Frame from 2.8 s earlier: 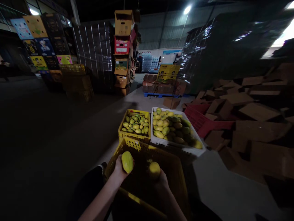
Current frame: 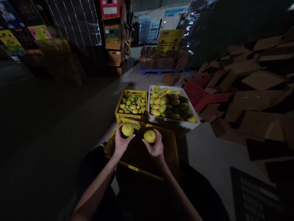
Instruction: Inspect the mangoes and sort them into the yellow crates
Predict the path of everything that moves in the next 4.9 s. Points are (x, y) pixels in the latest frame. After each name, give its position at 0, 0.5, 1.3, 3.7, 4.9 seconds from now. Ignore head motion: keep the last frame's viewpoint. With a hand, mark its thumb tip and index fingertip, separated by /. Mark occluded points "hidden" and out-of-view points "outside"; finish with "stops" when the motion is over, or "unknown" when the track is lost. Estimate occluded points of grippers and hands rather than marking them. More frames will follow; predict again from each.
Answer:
larger green-yellow mango: (128, 130) (136, 136) (132, 137) (133, 139) (129, 139)
smaller yellow mango: (150, 136) (148, 138) (143, 141) (148, 139) (139, 138)
left hand: (133, 135)/(124, 125) (137, 144)/(133, 130) (129, 131)/(135, 133) (130, 131)/(134, 132) (124, 131)/(131, 132)
right hand: (143, 139)/(152, 130) (143, 144)/(147, 132) (145, 140)/(142, 139) (154, 136)/(146, 136) (143, 140)/(144, 133)

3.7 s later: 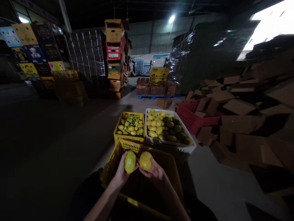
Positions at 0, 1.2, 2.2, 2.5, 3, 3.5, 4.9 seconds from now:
larger green-yellow mango: (130, 162) (126, 162) (133, 165) (139, 166) (146, 165) (146, 162) (148, 169)
smaller yellow mango: (146, 161) (136, 160) hidden hidden (129, 150) (132, 162) (130, 161)
left hand: (128, 152)/(131, 154) (122, 153)/(128, 154) (128, 154)/(134, 157) (135, 156)/(137, 156) (136, 151)/(133, 147) (141, 171)/(135, 156) (129, 156)/(133, 154)
right hand: (151, 158)/(143, 158) (140, 162)/(142, 155) (129, 173)/(137, 156) (134, 173)/(142, 159) (142, 169)/(150, 157) (141, 166)/(148, 153) (150, 156)/(144, 161)

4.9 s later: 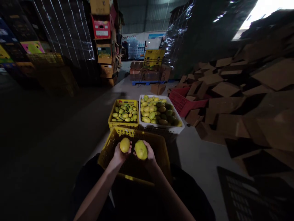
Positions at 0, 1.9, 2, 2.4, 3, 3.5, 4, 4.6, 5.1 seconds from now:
larger green-yellow mango: (141, 150) (139, 149) (139, 149) (138, 148) (141, 146) (143, 146) (146, 143) (138, 145) (139, 143)
smaller yellow mango: (125, 145) (118, 147) (119, 147) (119, 146) (125, 144) (125, 142) (129, 143) (126, 144) (127, 141)
left hand: (124, 141)/(128, 139) (117, 144)/(120, 141) (117, 144)/(121, 143) (117, 144)/(125, 144) (123, 139)/(127, 143) (127, 140)/(125, 138) (135, 148)/(128, 138) (131, 148)/(127, 138) (129, 148)/(124, 137)

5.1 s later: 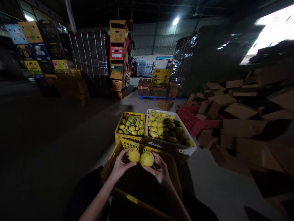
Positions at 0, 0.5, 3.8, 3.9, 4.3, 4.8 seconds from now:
larger green-yellow mango: (147, 159) (148, 159) (151, 168) (151, 169) (153, 174) (150, 173)
smaller yellow mango: (134, 155) (136, 153) (128, 160) (129, 160) (133, 167) (132, 165)
left hand: (136, 163)/(131, 150) (132, 154)/(133, 150) (126, 154)/(129, 151) (127, 154)/(129, 151) (132, 157)/(132, 156) (130, 157)/(131, 154)
right hand: (144, 165)/(149, 154) (155, 160)/(151, 154) (153, 162)/(150, 159) unknown

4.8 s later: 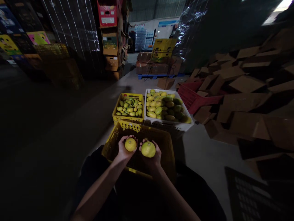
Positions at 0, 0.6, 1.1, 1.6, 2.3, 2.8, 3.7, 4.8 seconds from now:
larger green-yellow mango: (148, 149) (148, 142) (147, 142) (143, 140) (139, 144) (145, 139) (145, 138) (143, 145)
smaller yellow mango: (130, 144) (132, 137) (131, 135) (132, 138) (130, 139) (132, 138) (132, 134) (132, 139)
left hand: (129, 137)/(129, 134) (128, 135)/(133, 132) (127, 132)/(135, 133) (129, 133)/(133, 142) (124, 131)/(134, 145) (135, 142)/(130, 133) (130, 137)/(128, 130) (133, 143)/(131, 135)
right hand: (150, 140)/(148, 140) (153, 139)/(148, 136) (150, 135)/(145, 137) (146, 135)/(142, 135) (142, 135)/(133, 140) (138, 141)/(144, 136) (142, 146)/(147, 135) (137, 147)/(141, 139)

